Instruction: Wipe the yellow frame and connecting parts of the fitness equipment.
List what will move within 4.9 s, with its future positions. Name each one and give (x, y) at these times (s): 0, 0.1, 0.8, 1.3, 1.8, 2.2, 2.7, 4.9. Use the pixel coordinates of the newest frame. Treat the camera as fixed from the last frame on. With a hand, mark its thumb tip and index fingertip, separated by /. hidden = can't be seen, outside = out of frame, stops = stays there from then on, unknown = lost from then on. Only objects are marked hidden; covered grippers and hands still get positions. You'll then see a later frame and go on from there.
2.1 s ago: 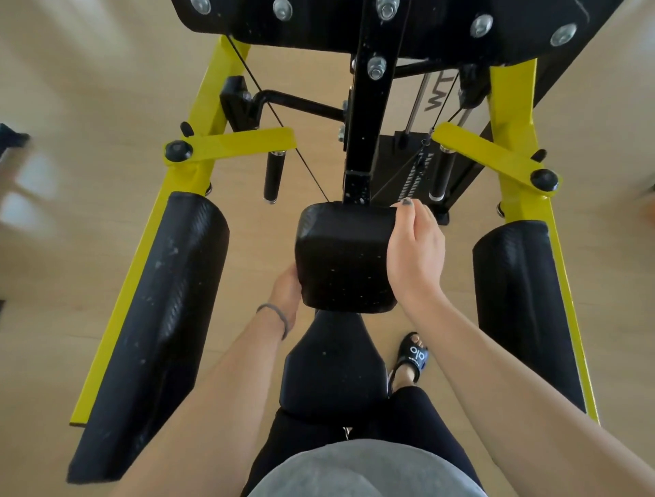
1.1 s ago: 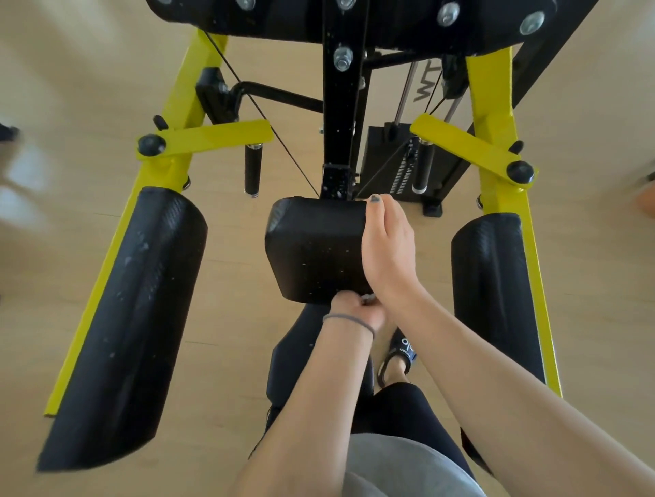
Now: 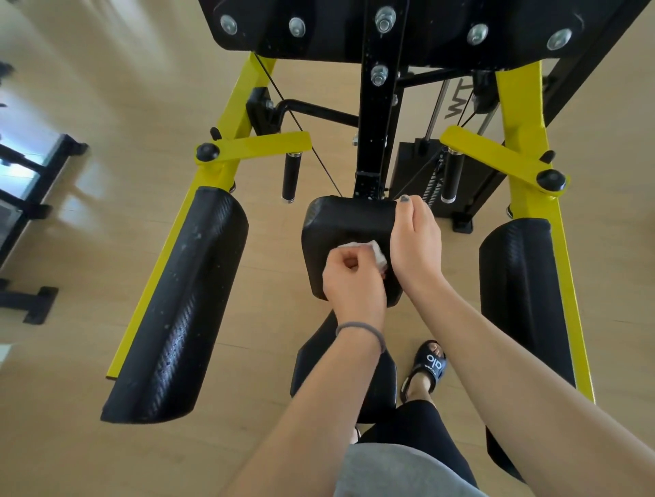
crumpled white wipe: (372, 253) (350, 248) (356, 247) (403, 239) (367, 277) (332, 284) hidden hidden
left hand: (367, 248)/(367, 245) (346, 243)/(348, 245) (351, 242)/(356, 249) (409, 247)/(410, 254) (360, 276)/(369, 278) (322, 289)/(329, 284) (301, 297)/(307, 293) (343, 299)/(337, 299)
right hand: (406, 200)/(394, 221) (406, 201)/(395, 222) (425, 195)/(386, 204) (411, 193)/(385, 207) (410, 201)/(388, 200) (405, 207)/(391, 215) (404, 208)/(393, 216) (408, 208)/(397, 226)

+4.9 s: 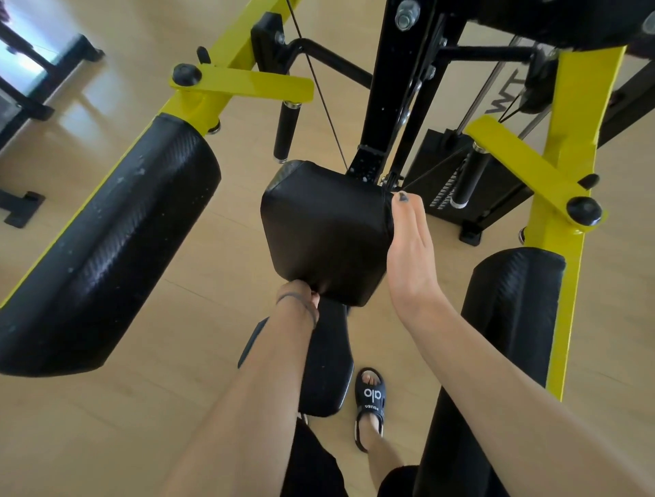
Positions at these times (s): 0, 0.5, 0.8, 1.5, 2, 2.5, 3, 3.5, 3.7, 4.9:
crumpled white wipe: hidden (293, 277) (287, 282) (379, 304) (391, 263) (342, 89) (350, 186) (369, 161) (366, 176) (359, 188)
left hand: (310, 285)/(305, 283) (285, 279)/(296, 274) (287, 274)/(280, 273) (399, 302)/(390, 277) (399, 268)/(412, 250) (336, 96)/(349, 98) (357, 190)/(351, 185) (363, 155)/(356, 150) (362, 178)/(359, 167) (356, 192)/(335, 190)
right hand: (398, 200)/(379, 219) (401, 196)/(379, 203) (396, 200)/(377, 216) (400, 194)/(375, 212) (416, 171)/(381, 196) (403, 158)/(360, 173) (408, 150)/(364, 171) (376, 150)/(358, 187) (353, 154)/(367, 194) (360, 163)/(366, 198)

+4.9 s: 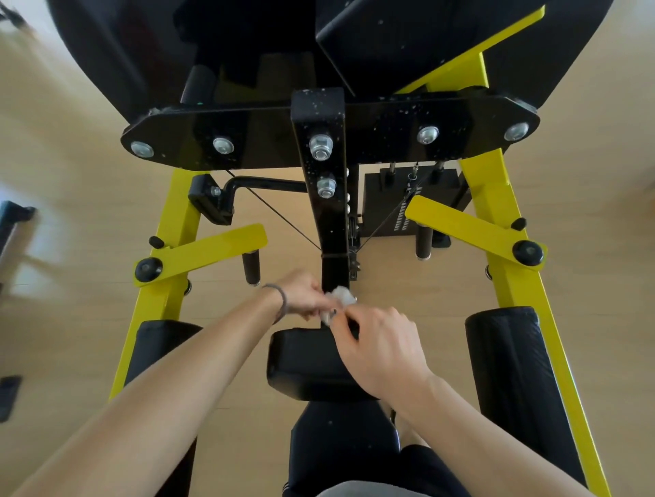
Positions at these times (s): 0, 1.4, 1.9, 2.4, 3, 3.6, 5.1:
crumpled white wipe: (340, 300) (320, 110) (325, 81) (315, 88) (315, 96) (299, 165) (312, 198)
left hand: (338, 304)/(320, 312) (313, 73)/(306, 86) (326, 73)/(335, 98) (305, 85)/(317, 70) (312, 105)/(310, 88) (307, 170)/(302, 183) (311, 188)/(308, 194)
right hand: (338, 310)/(356, 342) (361, 80)/(326, 80) (369, 75)/(331, 93) (361, 77)/(333, 76) (364, 68)/(329, 67) (354, 89)/(330, 77) (317, 83)/(311, 108)

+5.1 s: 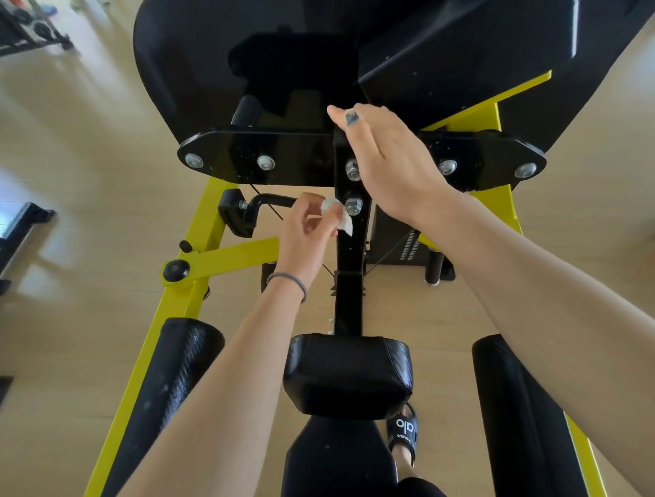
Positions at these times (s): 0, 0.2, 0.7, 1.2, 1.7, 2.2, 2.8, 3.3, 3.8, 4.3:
crumpled white wipe: (339, 214) (351, 236) (362, 252) (353, 265) (343, 222) (321, 135) (272, 188) (256, 165) (234, 174) (253, 131)
left hand: (340, 205)/(335, 210) (356, 227)/(339, 235) (362, 246)/(353, 251) (348, 262)/(350, 260) (336, 213)/(330, 212) (318, 144)/(314, 150) (272, 179)/(272, 190) (249, 162)/(248, 168) (232, 171)/(231, 175) (252, 136)/(256, 150)
right hand: (359, 116)/(348, 136) (360, 119)/(345, 135) (362, 121)/(340, 106) (360, 124)/(339, 110) (360, 125)/(339, 112) (357, 125)/(340, 110) (295, 117)/(316, 147) (288, 111)/(321, 149) stops

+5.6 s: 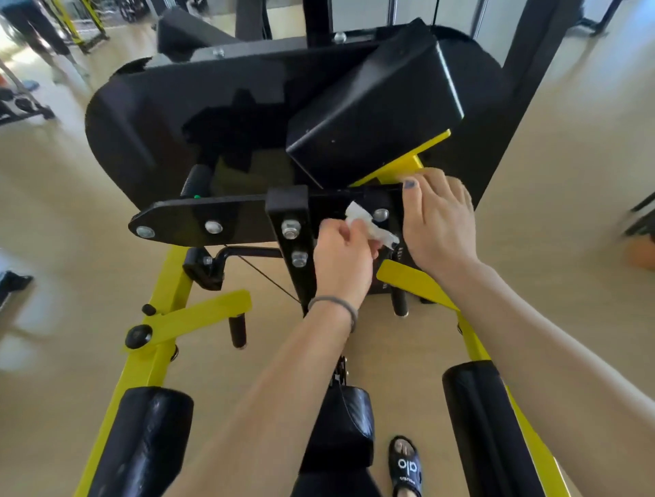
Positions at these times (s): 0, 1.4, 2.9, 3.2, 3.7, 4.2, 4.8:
crumpled white wipe: (369, 223) (360, 215) (397, 233) (378, 231) (420, 202) (430, 176) (397, 317)
left hand: (353, 223)/(357, 230) (351, 217)/(347, 216) (394, 236)/(398, 230) (369, 234)/(376, 237) (422, 206)/(424, 203) (436, 178)/(436, 182) (384, 320)/(379, 317)
right hand: (417, 180)/(402, 188) (422, 185)/(406, 178) (443, 177)/(408, 174) (475, 166)/(420, 176) (477, 163)/(422, 175) (468, 163)/(437, 208) (488, 266)/(474, 248)

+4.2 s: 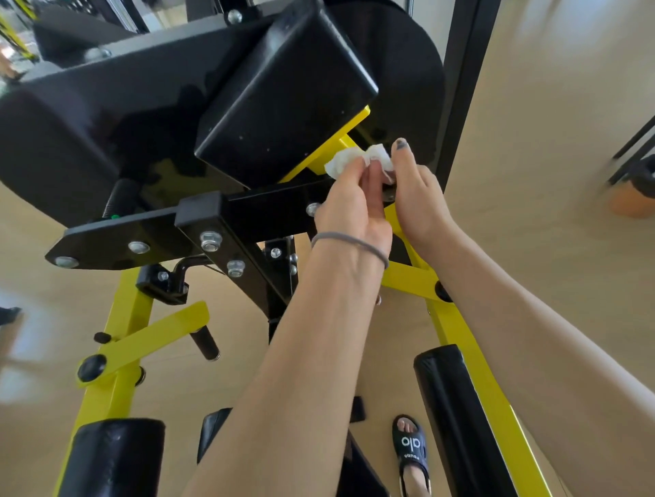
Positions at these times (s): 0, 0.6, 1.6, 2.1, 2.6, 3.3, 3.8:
crumpled white wipe: (358, 161) (362, 309) hidden hidden hidden (270, 104) (306, 121)
left hand: (362, 163)/(368, 166) (348, 314)/(344, 311) (369, 272)/(362, 271) unknown
right hand: (394, 142)/(371, 195) (437, 249)/(424, 230) (398, 269)/(395, 258) (397, 271)/(395, 259) (404, 266)/(401, 251) (366, 89)/(371, 47) (374, 82)/(366, 50)

